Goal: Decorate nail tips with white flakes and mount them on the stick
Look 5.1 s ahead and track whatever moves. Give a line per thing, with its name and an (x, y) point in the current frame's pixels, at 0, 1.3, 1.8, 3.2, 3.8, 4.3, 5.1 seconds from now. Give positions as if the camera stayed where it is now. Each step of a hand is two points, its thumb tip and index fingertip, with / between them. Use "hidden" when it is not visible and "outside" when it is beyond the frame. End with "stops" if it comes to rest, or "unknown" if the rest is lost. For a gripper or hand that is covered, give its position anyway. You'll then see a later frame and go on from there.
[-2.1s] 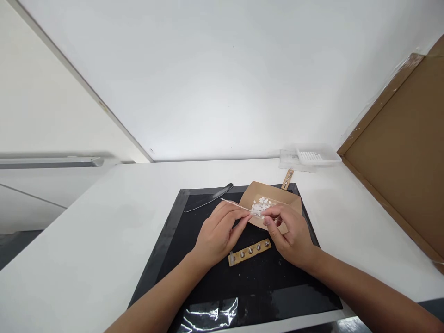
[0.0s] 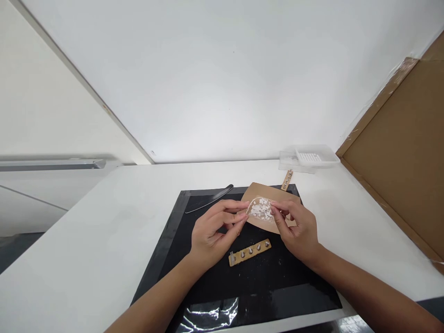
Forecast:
thin whitish adhesive strip: (255, 198) (260, 219) (264, 227) (262, 227) (258, 219) stops
left hand: (243, 220)/(248, 220) (253, 231)/(256, 233) (252, 232)/(260, 228) (253, 233)/(257, 227) (254, 230)/(258, 222) (255, 231)/(261, 225) (249, 226)/(257, 223)
right hand: (275, 209)/(270, 207) (266, 219)/(260, 216) (265, 221)/(256, 220) (260, 227)/(258, 222) (272, 223)/(256, 221) (274, 223)/(261, 225) (264, 224)/(267, 221)

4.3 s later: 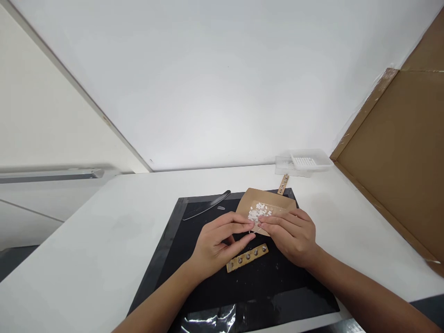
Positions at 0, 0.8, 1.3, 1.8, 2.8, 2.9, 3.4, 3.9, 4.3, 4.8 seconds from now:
thin whitish adhesive strip: (257, 225) (254, 225) (256, 225) (254, 223) (258, 214) (258, 214) (258, 214) hidden hidden hidden
left hand: (251, 236)/(256, 229) (245, 230)/(252, 227) (248, 232)/(255, 224) (243, 226)/(251, 222) (245, 225)/(248, 220) (245, 225)/(248, 220) (243, 223)/(246, 217) (225, 208)/(233, 199) (215, 205)/(212, 195) (218, 213)/(222, 207)
right hand: (269, 227)/(256, 229) (259, 228)/(262, 225) (263, 223)/(259, 225) (260, 225)/(260, 224) (268, 215)/(266, 213) (267, 215)/(265, 214) (266, 216)/(263, 212) (274, 206)/(272, 202) (278, 202)/(276, 193) (288, 207)/(285, 193)

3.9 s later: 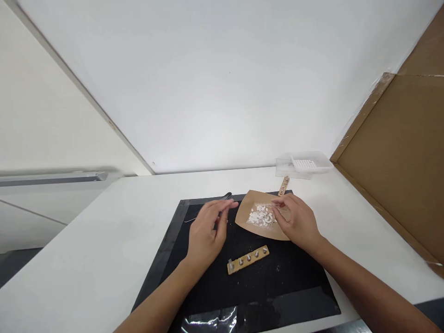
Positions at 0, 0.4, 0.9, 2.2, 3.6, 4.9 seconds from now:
black curved nail file: (210, 206) (210, 206) (210, 206) (210, 206) (210, 206) (229, 201)
clear nail tip: (222, 209) (222, 209) (223, 210) (254, 233) (253, 229) (272, 212)
left hand: (226, 210)/(234, 200) (216, 207)/(213, 197) (220, 214)/(223, 209) (251, 237)/(255, 234) (250, 232)/(255, 230) (226, 205)/(229, 202)
right hand: (274, 208)/(272, 204) (279, 203)/(277, 195) (288, 208)/(285, 195) (254, 244)/(256, 235) (265, 232)/(261, 235) (275, 214)/(274, 216)

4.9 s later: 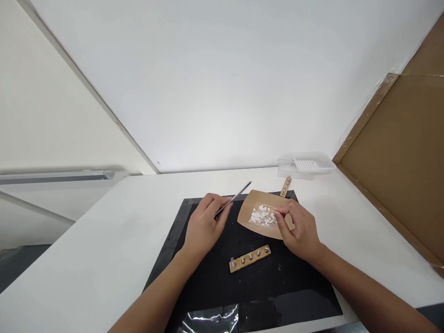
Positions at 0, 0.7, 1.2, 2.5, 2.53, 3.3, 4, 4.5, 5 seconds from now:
black curved nail file: (232, 200) (257, 222) (256, 223) (255, 220) (256, 219) (252, 219) stops
clear nail tip: (275, 211) (272, 211) (271, 212) (269, 213) (268, 213) (265, 215) (262, 219) (263, 214) (263, 213)
left hand: (229, 204)/(231, 201) (255, 229)/(258, 223) (256, 232)/(260, 223) (256, 228)/(257, 221) stops
right hand: (277, 213)/(276, 216) (275, 214)/(275, 217) (275, 213)/(275, 217) (272, 214)/(274, 219) (271, 215)/(274, 220) (270, 215)/(273, 224) stops

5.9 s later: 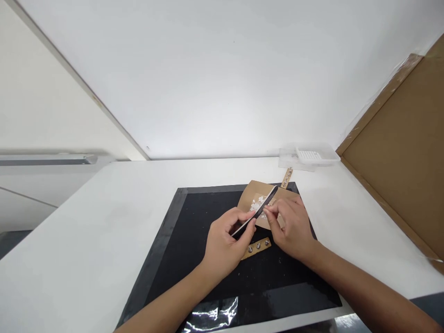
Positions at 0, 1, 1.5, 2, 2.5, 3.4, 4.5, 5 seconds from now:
black curved nail file: (257, 214) (258, 216) (260, 218) (259, 216) (259, 215) (256, 213) (251, 204) (258, 204)
clear nail tip: (264, 208) (276, 199) (281, 193) (280, 192) (278, 191) (269, 200) (277, 199) (277, 198)
left hand: (256, 220)/(258, 217) (256, 224)/(259, 221) (258, 224)/(261, 220) (257, 223)/(260, 218) (256, 223)/(260, 219) (254, 221)/(257, 216) (249, 212)/(248, 205) (248, 216)/(257, 210)
right hand: (270, 207)/(273, 217) (279, 201)/(281, 209) (282, 196)/(284, 203) (281, 196)/(283, 204) (279, 196)/(281, 205) (274, 199)/(277, 208) (281, 201)/(282, 207) (281, 200)/(283, 207)

